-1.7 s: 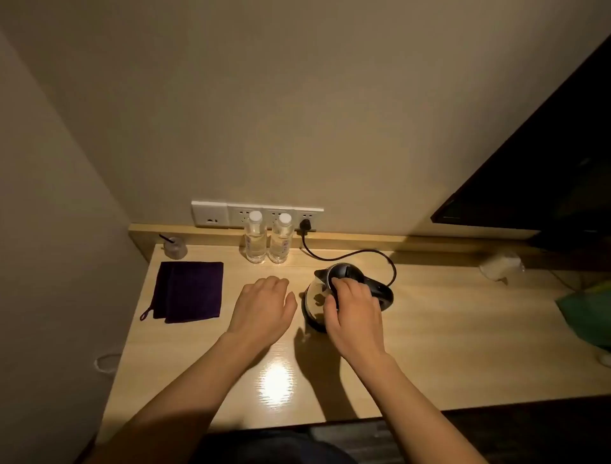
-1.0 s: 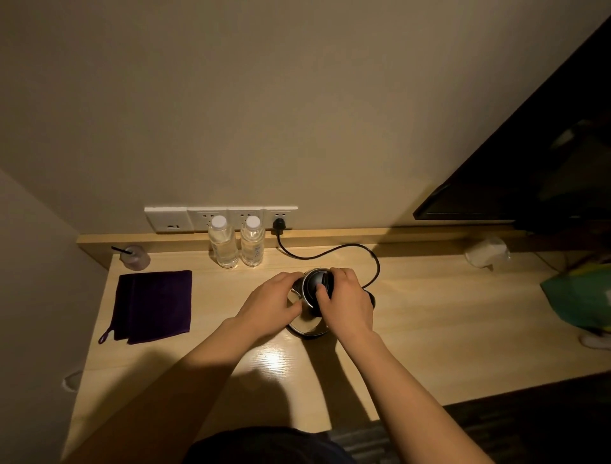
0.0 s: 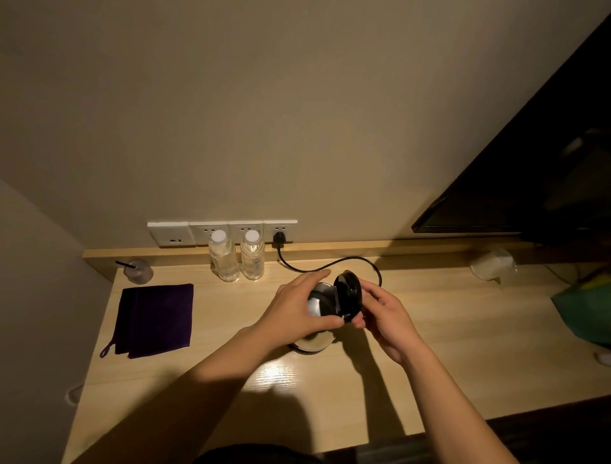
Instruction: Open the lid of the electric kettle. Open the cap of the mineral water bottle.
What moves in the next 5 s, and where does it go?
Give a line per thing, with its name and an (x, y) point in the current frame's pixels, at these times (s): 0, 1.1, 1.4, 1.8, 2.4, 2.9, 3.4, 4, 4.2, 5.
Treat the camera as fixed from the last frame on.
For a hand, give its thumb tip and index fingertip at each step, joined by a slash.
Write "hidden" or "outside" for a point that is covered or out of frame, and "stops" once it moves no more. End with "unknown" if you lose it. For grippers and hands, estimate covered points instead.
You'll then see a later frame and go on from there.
black electric kettle lid: (348, 295) (361, 293) stops
clear plastic water bottle: (223, 258) (224, 259) (210, 269) (198, 292) (216, 303) (221, 304) (224, 298) (232, 301) (232, 298) (255, 279)
white bottle cap: (219, 236) (220, 237) (202, 248) (186, 263) (207, 276) (202, 279) (179, 272) (177, 307) stops
left hand: (344, 320)/(329, 268) (220, 244)/(218, 234) (207, 254)/(202, 246) (194, 271)/(188, 266) (205, 281)/(221, 268) (224, 291)/(233, 248) (180, 284)/(178, 268) (181, 316)/(176, 299) (193, 306)/(178, 278) (262, 302)/(258, 262)
right hand: (358, 293)/(349, 280) (223, 274)/(226, 258) (209, 275)/(225, 249) (180, 302)/(194, 272) (194, 305)/(215, 277) (198, 311)/(217, 288) (196, 301)/(221, 276) (204, 303)/(231, 283) (203, 299)/(229, 279) (251, 299)/(284, 274)

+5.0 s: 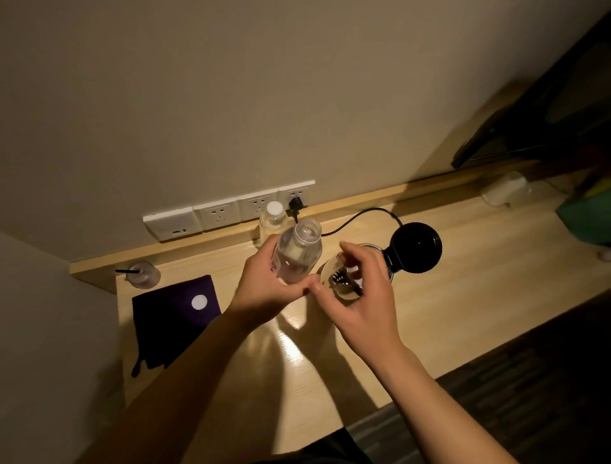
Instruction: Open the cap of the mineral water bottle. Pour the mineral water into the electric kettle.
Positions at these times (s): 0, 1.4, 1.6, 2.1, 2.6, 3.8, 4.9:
clear plastic water bottle: (294, 256) (318, 285) (321, 285) (315, 287) (310, 289) stops
left hand: (317, 280)/(303, 237) (334, 307)/(330, 277) (342, 308)/(331, 281) (335, 306)/(328, 287) (329, 309)/(321, 291) (337, 305)/(320, 292) (335, 302)/(319, 291)
right hand: (314, 282)/(340, 245) (357, 315)/(384, 293) stops

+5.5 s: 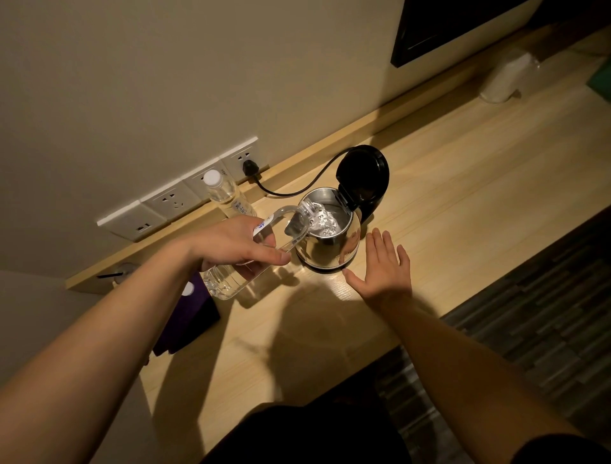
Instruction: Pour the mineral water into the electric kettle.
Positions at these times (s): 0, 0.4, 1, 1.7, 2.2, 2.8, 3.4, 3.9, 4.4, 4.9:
clear plastic water bottle: (255, 252) (252, 252) (249, 252) (247, 251) (246, 251) (244, 249) stops
left hand: (288, 255)/(267, 255) (287, 254)/(263, 255) (286, 255)/(258, 254) (285, 254)/(253, 253) (284, 253)/(254, 254) (282, 254)/(249, 255) (279, 251)/(254, 257) (278, 253)/(251, 256) (277, 254)/(245, 258) (278, 248)/(251, 260)

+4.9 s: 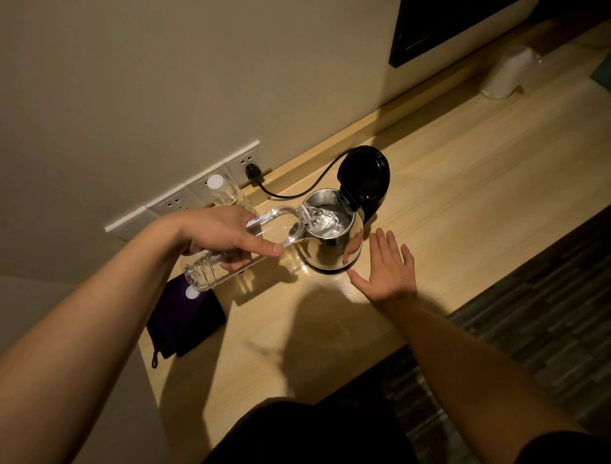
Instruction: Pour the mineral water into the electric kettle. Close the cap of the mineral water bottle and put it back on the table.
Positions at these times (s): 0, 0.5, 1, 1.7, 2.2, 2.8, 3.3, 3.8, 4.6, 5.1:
clear plastic water bottle: (244, 248) (244, 246) (244, 240) (245, 227) (250, 221) (261, 209) (274, 202) (280, 199) (249, 249) (209, 279)
left hand: (281, 250)/(255, 262) (282, 251)/(255, 260) (284, 249)/(263, 258) (285, 240)/(257, 240) (291, 243)/(256, 234) (299, 240)/(258, 220) (304, 234)/(264, 206) (315, 240)/(270, 202) (274, 263)/(260, 253) (236, 288)/(217, 271)
right hand: (351, 267)/(376, 234) (351, 266)/(375, 233) (351, 267)/(376, 234) (351, 266)/(375, 234) (351, 266)/(376, 234) (351, 266)/(376, 234) (350, 266)/(377, 234) (350, 266)/(377, 235) (338, 258)/(341, 254) (176, 290)/(203, 259)

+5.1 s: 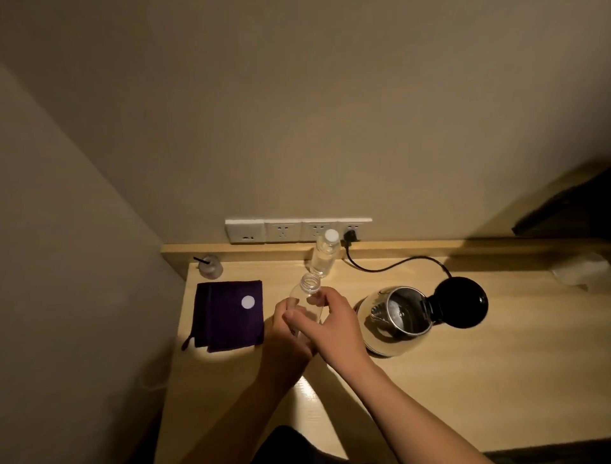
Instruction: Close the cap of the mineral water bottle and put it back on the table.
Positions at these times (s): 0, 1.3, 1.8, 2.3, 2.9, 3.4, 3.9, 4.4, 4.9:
clear plastic water bottle: (303, 313) (305, 318) (309, 319) (309, 301) (310, 323) (294, 263) (290, 253) (293, 256) (294, 256)
white bottle cap: (248, 302) (284, 261) (292, 257) (300, 239) (295, 242) (291, 220) (291, 229) (303, 239) (304, 239)
left hand: (319, 332)/(301, 306) (288, 262)/(286, 249) (294, 247)/(301, 239) (305, 236)/(306, 228) (305, 232)/(321, 233) (303, 296)/(292, 261) (298, 274)/(294, 251) (301, 271)/(295, 245) (299, 272)/(291, 241)
right hand: (290, 313)/(307, 295) (278, 301)/(290, 271) (283, 310)/(276, 270) (279, 275)/(295, 259) (298, 302)/(259, 297) (275, 268)/(280, 227) (291, 236)/(291, 222) (301, 242)/(304, 233) (303, 244)/(302, 221)

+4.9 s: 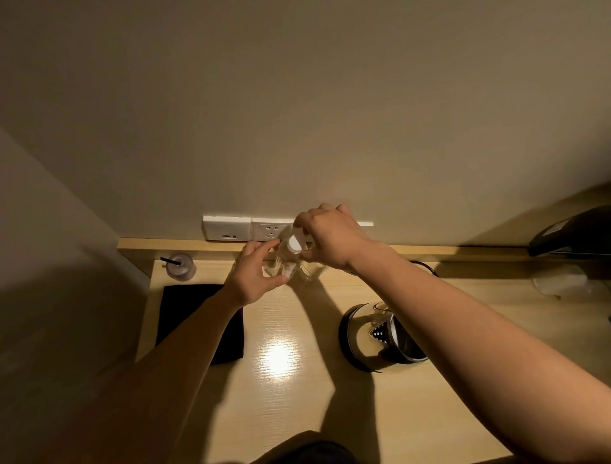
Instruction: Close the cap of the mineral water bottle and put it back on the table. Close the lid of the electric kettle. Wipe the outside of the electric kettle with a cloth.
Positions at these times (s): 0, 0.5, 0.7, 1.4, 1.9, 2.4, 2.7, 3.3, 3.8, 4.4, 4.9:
black electric kettle lid: (480, 330) (480, 330) (485, 333) (429, 335) (417, 332) stops
purple cloth: (199, 322) (199, 322) (199, 322) (199, 322) (199, 322) (199, 322) (199, 322) (207, 322) (210, 317) (328, 323) (386, 299)
left hand: (287, 279)/(279, 241) (322, 322)/(304, 281) (378, 339)/(363, 295) (392, 313)/(393, 314) (409, 325)/(385, 308) (409, 326)/(387, 310) (317, 306)/(301, 304) (194, 312)/(154, 314) (196, 311)/(185, 305) (320, 301)/(341, 300) (409, 284)/(406, 303)
right hand: (297, 251)/(296, 223) (424, 282)/(423, 239) (466, 336)/(457, 280) (407, 363)/(407, 299) (407, 359)/(404, 291) (405, 372)/(402, 295) (387, 350)/(394, 286) (230, 308)/(249, 323) (220, 306)/(231, 314) (362, 313)/(367, 306) (415, 356)/(418, 308)

